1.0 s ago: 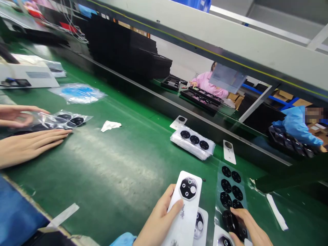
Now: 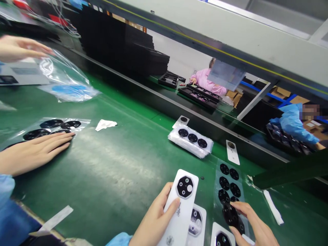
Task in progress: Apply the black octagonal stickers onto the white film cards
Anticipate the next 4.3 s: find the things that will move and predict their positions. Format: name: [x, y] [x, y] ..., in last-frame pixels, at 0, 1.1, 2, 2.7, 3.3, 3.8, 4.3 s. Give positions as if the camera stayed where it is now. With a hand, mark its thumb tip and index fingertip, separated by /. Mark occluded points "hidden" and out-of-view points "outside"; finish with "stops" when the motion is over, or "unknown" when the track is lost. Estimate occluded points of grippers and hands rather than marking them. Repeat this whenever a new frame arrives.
white film card: [179, 212] [159, 215] stops
black octagonal sticker: [231, 215] hidden outside stops
left hand: [181, 197]/[182, 189] [213, 183]/[209, 183] [170, 191]/[172, 197] [167, 192]/[172, 198] [164, 191]/[169, 198] [165, 186]/[168, 193] [162, 196]/[169, 202]
right hand: [234, 225]/[232, 206] outside outside outside outside/[154, 245] outside/[154, 243] outside/[154, 245]

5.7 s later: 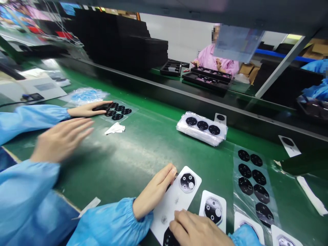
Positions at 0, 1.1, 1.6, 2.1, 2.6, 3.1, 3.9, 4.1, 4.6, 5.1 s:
white film card: [174, 203] [176, 202] [180, 212] [177, 214] [185, 215] [191, 199] [190, 197] [189, 198] [184, 197] [185, 211]
black octagonal sticker: [171, 238] [173, 237] [188, 200] [201, 168] [225, 167] [235, 173] [231, 175] [232, 176] [245, 184] [277, 216]
left hand: [176, 168]/[172, 183] [170, 197]/[179, 181] [178, 223]/[181, 198] [172, 214]/[171, 182] [194, 193]/[192, 172] [198, 184]/[196, 169] [199, 185]/[196, 169] [199, 183]/[195, 169] [191, 181]/[190, 163] [182, 184]/[184, 176]
right hand: [174, 231]/[173, 227] outside/[171, 229] [205, 173]/[206, 167] [205, 168]/[202, 162] [229, 169]/[226, 157] [240, 181]/[242, 165] [236, 183]/[237, 166] [236, 184]/[237, 167] [251, 193]/[252, 174] [288, 224]/[285, 199]

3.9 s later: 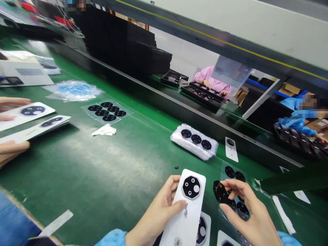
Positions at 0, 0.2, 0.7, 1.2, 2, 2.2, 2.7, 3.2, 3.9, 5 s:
white film card: [184, 213] [185, 214] [177, 212] [171, 222] [172, 208] stops
white film card: [203, 236] [203, 236] [203, 236] [203, 236] [203, 236] [203, 236] [203, 236] outside outside outside
black octagonal sticker: [220, 192] [221, 193] [232, 202] [258, 235] outside outside outside outside [259, 235] [256, 234]
left hand: [191, 201]/[188, 183] [191, 199]/[188, 183] [182, 196]/[182, 177] [171, 199]/[173, 191] [179, 167]/[178, 169] [180, 167]/[179, 167] outside/[203, 215] outside/[217, 220] [216, 239]/[218, 209] [211, 236]/[215, 210]
right hand: [224, 200]/[226, 183] [224, 202]/[226, 184] [237, 211]/[238, 192] [267, 243]/[265, 218] outside outside outside/[270, 244] outside outside/[268, 223] outside/[262, 221]

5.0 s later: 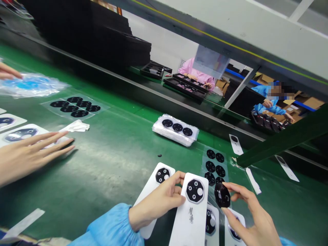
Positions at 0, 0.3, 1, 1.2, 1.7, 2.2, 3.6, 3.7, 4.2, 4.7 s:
white film card: [190, 215] [190, 215] [190, 215] [190, 216] [190, 218] [190, 218] [190, 217] [190, 218] [187, 219] [184, 220]
black octagonal sticker: [222, 195] [221, 195] [219, 195] [215, 194] [198, 195] [197, 194] [196, 194] [196, 194] [194, 195] [193, 196]
left hand: [186, 204]/[191, 184] [186, 203]/[191, 184] [186, 203]/[191, 184] [186, 203]/[191, 185] [188, 203]/[192, 189] [189, 202]/[193, 188] [192, 193]/[195, 186] [191, 193]/[196, 185] [192, 189]/[195, 187] [190, 187]/[193, 185]
right hand: [227, 205]/[228, 185] [226, 205]/[228, 184] [224, 204]/[225, 185] [218, 204]/[219, 184] [204, 206]/[201, 187] [202, 204]/[200, 185] [203, 199]/[197, 184] [202, 199]/[197, 185] [198, 203]/[195, 184] [198, 209]/[196, 187]

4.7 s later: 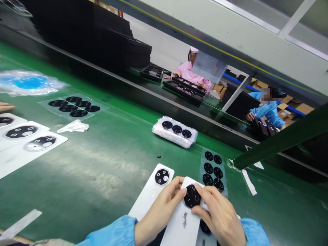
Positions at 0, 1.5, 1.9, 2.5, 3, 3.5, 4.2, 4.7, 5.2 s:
white film card: [184, 219] [189, 219] [188, 219] [185, 218] [184, 218] [187, 221] [191, 228] [194, 227] [205, 243]
black octagonal sticker: [192, 196] [195, 194] [194, 195] [192, 194] [191, 194] [194, 196] [197, 200] [199, 200] [204, 213]
left hand: [190, 187]/[192, 186] [194, 198]/[193, 186] [194, 196]/[192, 187] [191, 190]/[191, 184] [191, 189]/[189, 183] [191, 189]/[191, 186] [200, 204]/[195, 187] [196, 188]/[193, 193] [207, 194]/[193, 201]
right hand: [197, 208]/[195, 187] [201, 205]/[201, 184] [199, 203]/[199, 186] [196, 204]/[197, 181] [206, 192]/[205, 175] [198, 198]/[198, 192] [203, 189]/[205, 198] [202, 194]/[202, 193] [202, 188]/[209, 202]

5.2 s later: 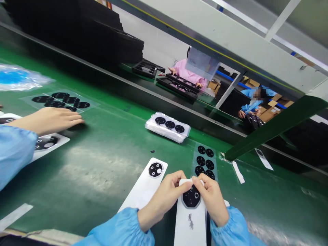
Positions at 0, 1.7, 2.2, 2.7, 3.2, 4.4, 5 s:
white film card: [191, 219] [223, 142] stops
white film card: hidden hidden [183, 228] [185, 226] [184, 223] [179, 206] [178, 205]
black octagonal sticker: [191, 195] [221, 137] stops
right hand: [192, 176]/[199, 190] [203, 172]/[204, 166] [199, 182]/[202, 166] [201, 179]/[200, 167] [202, 179]/[199, 166] [205, 178]/[202, 167] [205, 180]/[203, 168]

